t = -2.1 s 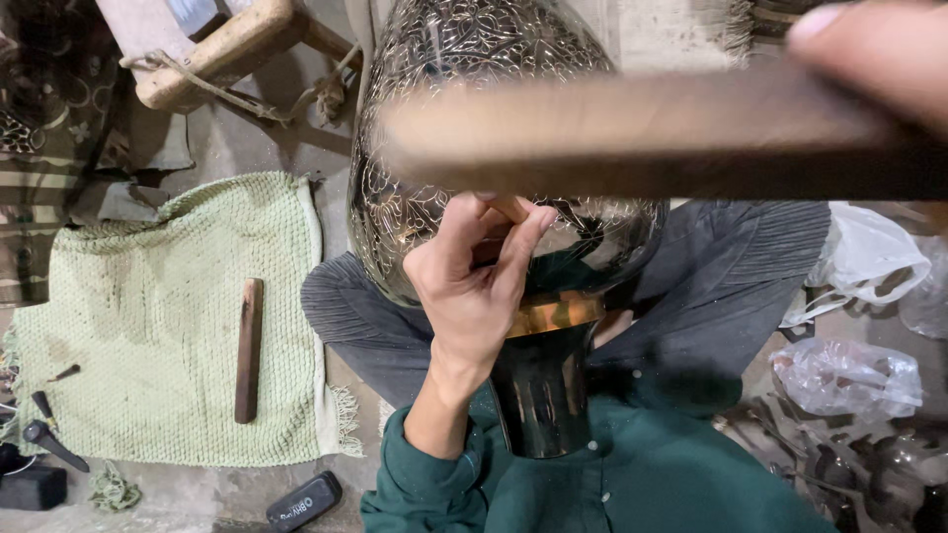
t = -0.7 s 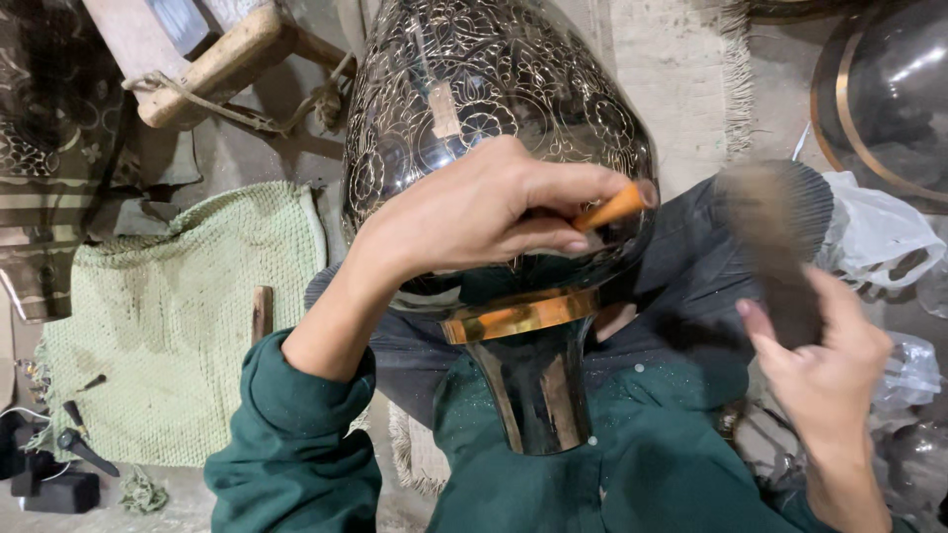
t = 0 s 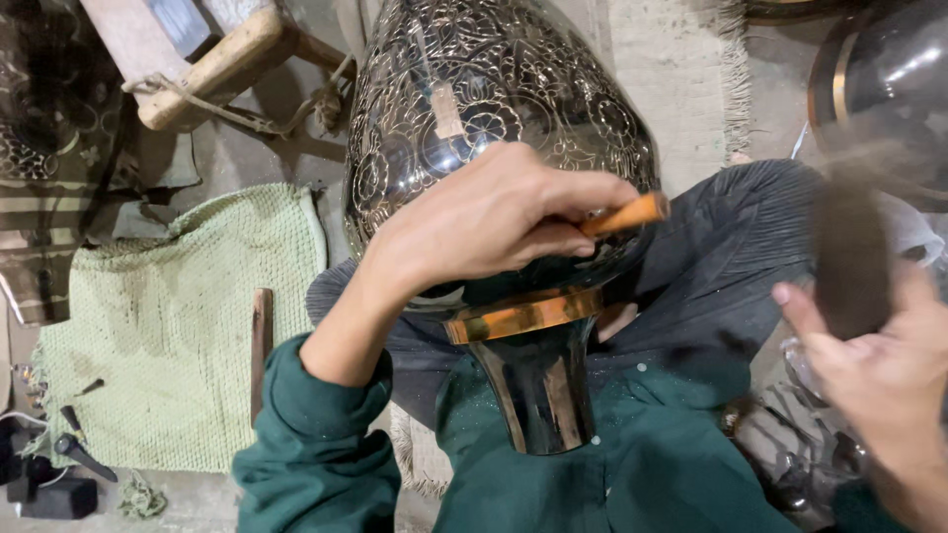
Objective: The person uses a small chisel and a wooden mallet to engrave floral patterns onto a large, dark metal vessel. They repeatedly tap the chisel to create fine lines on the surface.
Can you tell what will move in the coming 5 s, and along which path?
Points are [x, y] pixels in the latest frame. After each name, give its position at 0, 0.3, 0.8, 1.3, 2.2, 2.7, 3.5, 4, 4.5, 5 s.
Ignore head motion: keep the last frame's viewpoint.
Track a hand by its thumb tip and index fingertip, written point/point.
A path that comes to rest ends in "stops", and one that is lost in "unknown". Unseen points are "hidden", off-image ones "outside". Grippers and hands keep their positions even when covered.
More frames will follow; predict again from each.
orange-handled chisel: [619, 218] [569, 202] [548, 208] [555, 200] [592, 198] [632, 238] [641, 263] [638, 287] [633, 228] [645, 226]
flat wooden mallet stick: [853, 255] [867, 147] [736, 180] [754, 214] [799, 191] [867, 254] [848, 313] [713, 316] [704, 288] [821, 319]
left hand: [603, 249]/[648, 202] [560, 236]/[581, 176] [549, 231]/[550, 189] [556, 219]/[577, 172] [578, 237]/[601, 177] [604, 266]/[652, 229] [601, 284]/[656, 250] [589, 299]/[626, 283] [607, 256]/[659, 206] [620, 259]/[676, 209]
right hand: [779, 289]/[841, 257] [805, 248]/[838, 197] [817, 225]/[822, 164] [813, 256]/[818, 193] [812, 244]/[826, 212] [778, 305]/[834, 272] [730, 345]/[765, 335] [694, 355]/[732, 328] [704, 333]/[734, 290] [734, 334]/[796, 309]

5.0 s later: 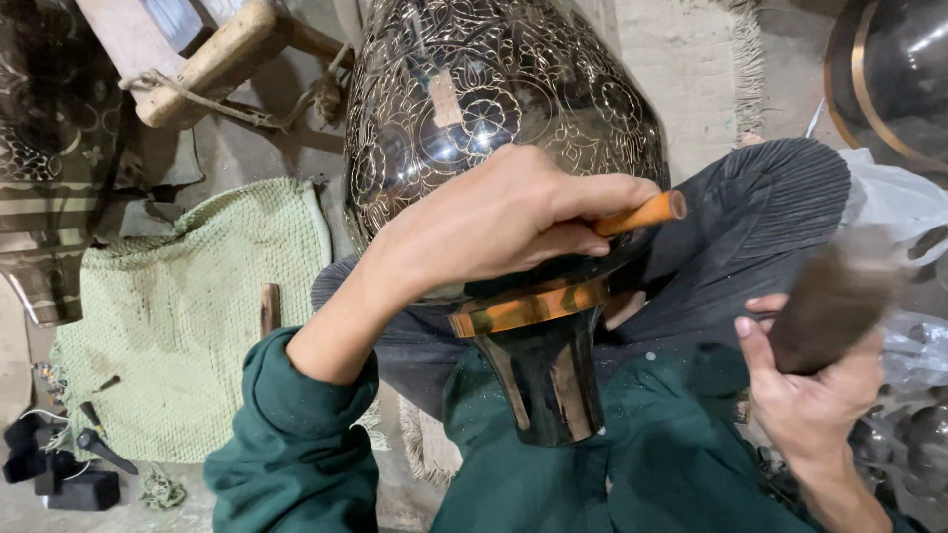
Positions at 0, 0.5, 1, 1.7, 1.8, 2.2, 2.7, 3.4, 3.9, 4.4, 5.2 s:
orange-handled chisel: [638, 215] [640, 244] [632, 247] [583, 229] [583, 227] [593, 240] [572, 253] [577, 256] [574, 260] [569, 265] [560, 274]
flat wooden mallet stick: [829, 303] [829, 289] [751, 276] [780, 214] [781, 219] [809, 237] [876, 219] [804, 242] [724, 249] [711, 268] [711, 274]
left hand: [614, 250]/[670, 196] [601, 271]/[660, 228] [601, 253]/[653, 228] [571, 255]/[590, 206] [563, 253]/[582, 206] [561, 272]/[589, 214] [555, 276]/[570, 225] [558, 277]/[573, 234] [560, 276]/[576, 225] [549, 271]/[573, 238] [523, 297]/[546, 268]
right hand: [739, 321]/[803, 294] [739, 316]/[790, 277] [745, 313]/[779, 285] [825, 260]/[840, 177] [820, 252]/[851, 182] [796, 284]/[817, 213] [821, 271]/[822, 199] [812, 284]/[807, 219] [824, 297]/[809, 223] [818, 296]/[820, 247] [813, 302]/[786, 217]

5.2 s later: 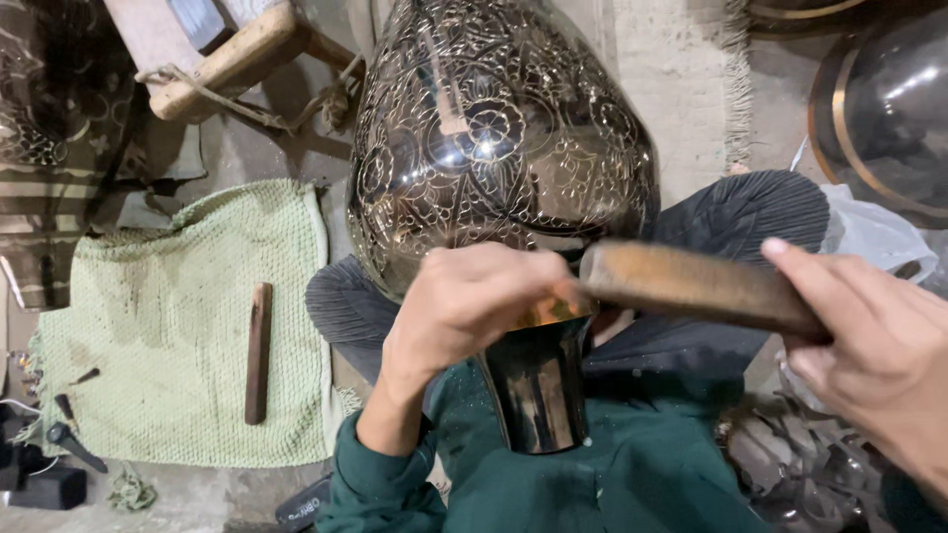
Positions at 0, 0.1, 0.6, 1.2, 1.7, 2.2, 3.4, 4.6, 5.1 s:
orange-handled chisel: [570, 275] [560, 264] [506, 207] [512, 219] [501, 229] [491, 240] [639, 223] [561, 178] [518, 194]
flat wooden mallet stick: [708, 289] [737, 250] [697, 188] [666, 140] [666, 220] [675, 153] [784, 266] [740, 202] [747, 88]
left hand: [532, 296]/[558, 269] [489, 242]/[483, 235] [534, 221]/[497, 178] [538, 222]/[513, 206] [528, 252]/[493, 242] [532, 236]/[470, 211] [607, 258]/[642, 219] [570, 207]/[577, 144] [532, 212]/[511, 166]
right hand: [801, 321]/[780, 238] [784, 299]/[787, 220] [775, 247]/[742, 156] [789, 177]/[756, 94] [757, 208]/[700, 139] [804, 152]/[730, 97] [771, 308]/[821, 284] [811, 268]/[804, 184] [789, 216]/[750, 129]

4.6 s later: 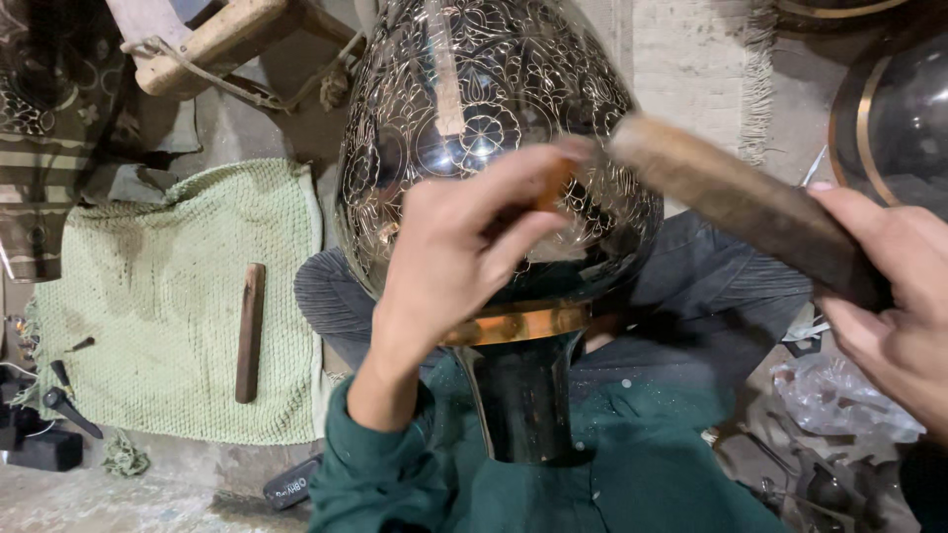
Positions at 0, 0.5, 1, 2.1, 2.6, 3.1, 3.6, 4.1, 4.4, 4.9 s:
orange-handled chisel: [555, 184] [510, 197] [506, 208] [637, 232] [597, 203] [475, 258] hidden hidden hidden [503, 266]
flat wooden mallet stick: [752, 212] [771, 88] [692, 133] [779, 266] [745, 234] [683, 187] [632, 244] [668, 230] [640, 237] [611, 312]
left hand: [565, 214]/[574, 148] [525, 216]/[502, 167] [536, 218]/[500, 175] [603, 264]/[659, 213] [591, 245]/[613, 185] [516, 245]/[464, 237] [504, 268]/[500, 266] [512, 266]/[500, 268] [505, 270]/[509, 282] [542, 254]/[521, 233]
right hand: [823, 288]/[825, 198] [805, 231]/[770, 135] [793, 239]/[784, 152] [768, 299]/[820, 267] [788, 294]/[802, 221] [800, 227]/[726, 151] [760, 226]/[731, 145] [786, 228]/[731, 153] [778, 242]/[719, 151] [831, 254]/[723, 202]

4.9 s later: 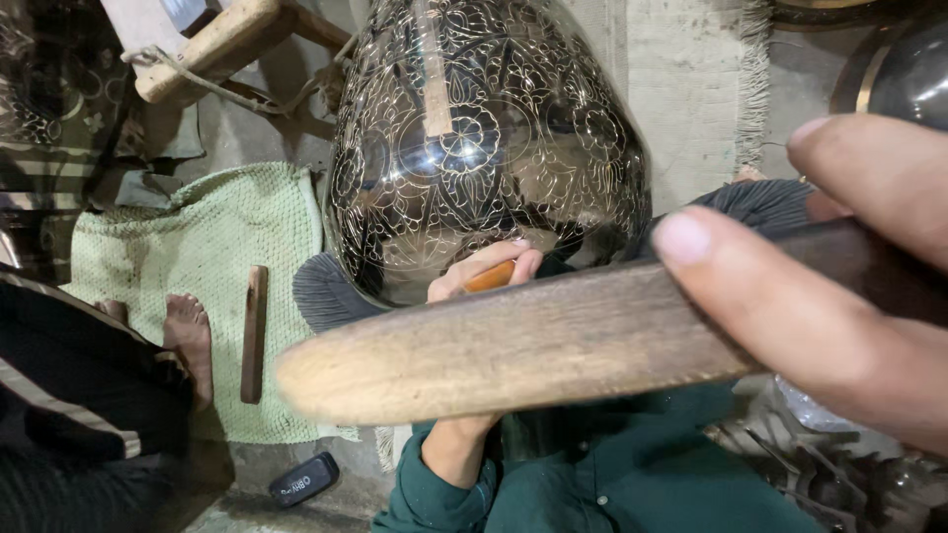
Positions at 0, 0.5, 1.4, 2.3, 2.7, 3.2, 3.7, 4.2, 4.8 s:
orange-handled chisel: [490, 277] [492, 289] [481, 254] [619, 248] [575, 235] [526, 229] [525, 244] [511, 269] [496, 294]
flat wooden mallet stick: [592, 333] [580, 402] [703, 173] [833, 245] [784, 241] [812, 199] [791, 169] [696, 304] [661, 356]
left hand: [531, 264]/[509, 243] [536, 259]/[505, 263] [519, 251]/[471, 233] [589, 280]/[628, 239] [572, 269]/[598, 214] [529, 260]/[533, 212] [533, 265]/[530, 228] [515, 306]/[493, 287] [534, 279]/[507, 271]
right hand: [825, 276]/[707, 223] [806, 283]/[708, 244] [823, 231]/[810, 137] [864, 302]/[890, 255] [862, 297]/[877, 222] [833, 285]/[832, 198] [812, 279]/[785, 194] [800, 281]/[752, 201] [831, 387]/[657, 324]

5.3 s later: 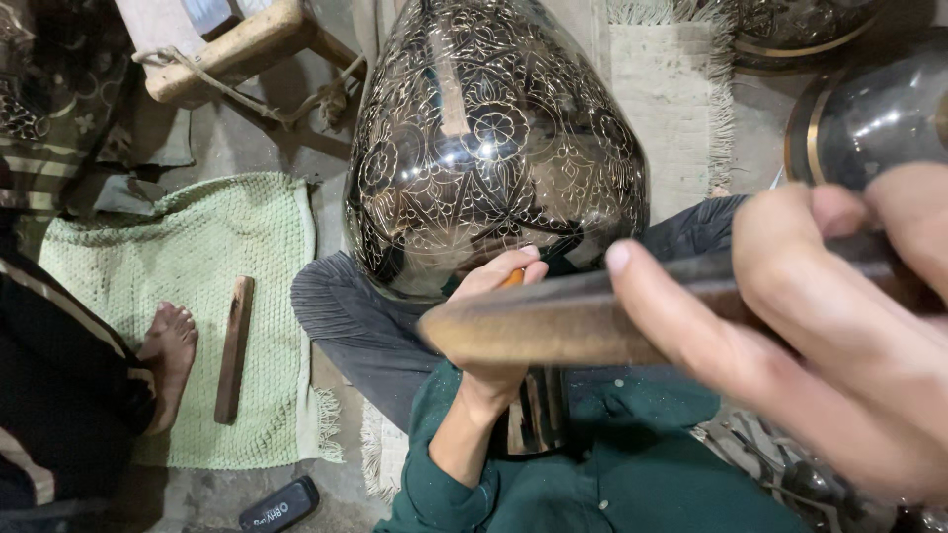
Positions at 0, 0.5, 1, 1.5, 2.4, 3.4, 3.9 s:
orange-handled chisel: [511, 280] [501, 231] [568, 212] [607, 223] hidden [309, 183] [373, 185]
flat wooden mallet stick: [652, 311] [747, 184] [805, 198] [784, 240] [691, 205] [686, 323] [673, 342]
left hand: [545, 268]/[530, 248] [530, 236]/[496, 205] [567, 239]/[583, 185] [581, 258]/[624, 200] [540, 234]/[523, 219] [327, 181]/[330, 177] [414, 200]/[390, 166]
right hand: [774, 347]/[626, 296] [826, 237]/[822, 148] [791, 277]/[818, 179] [792, 281]/[836, 204] [874, 208]/[775, 139] [660, 327]/[698, 274] [654, 330]/[686, 287]

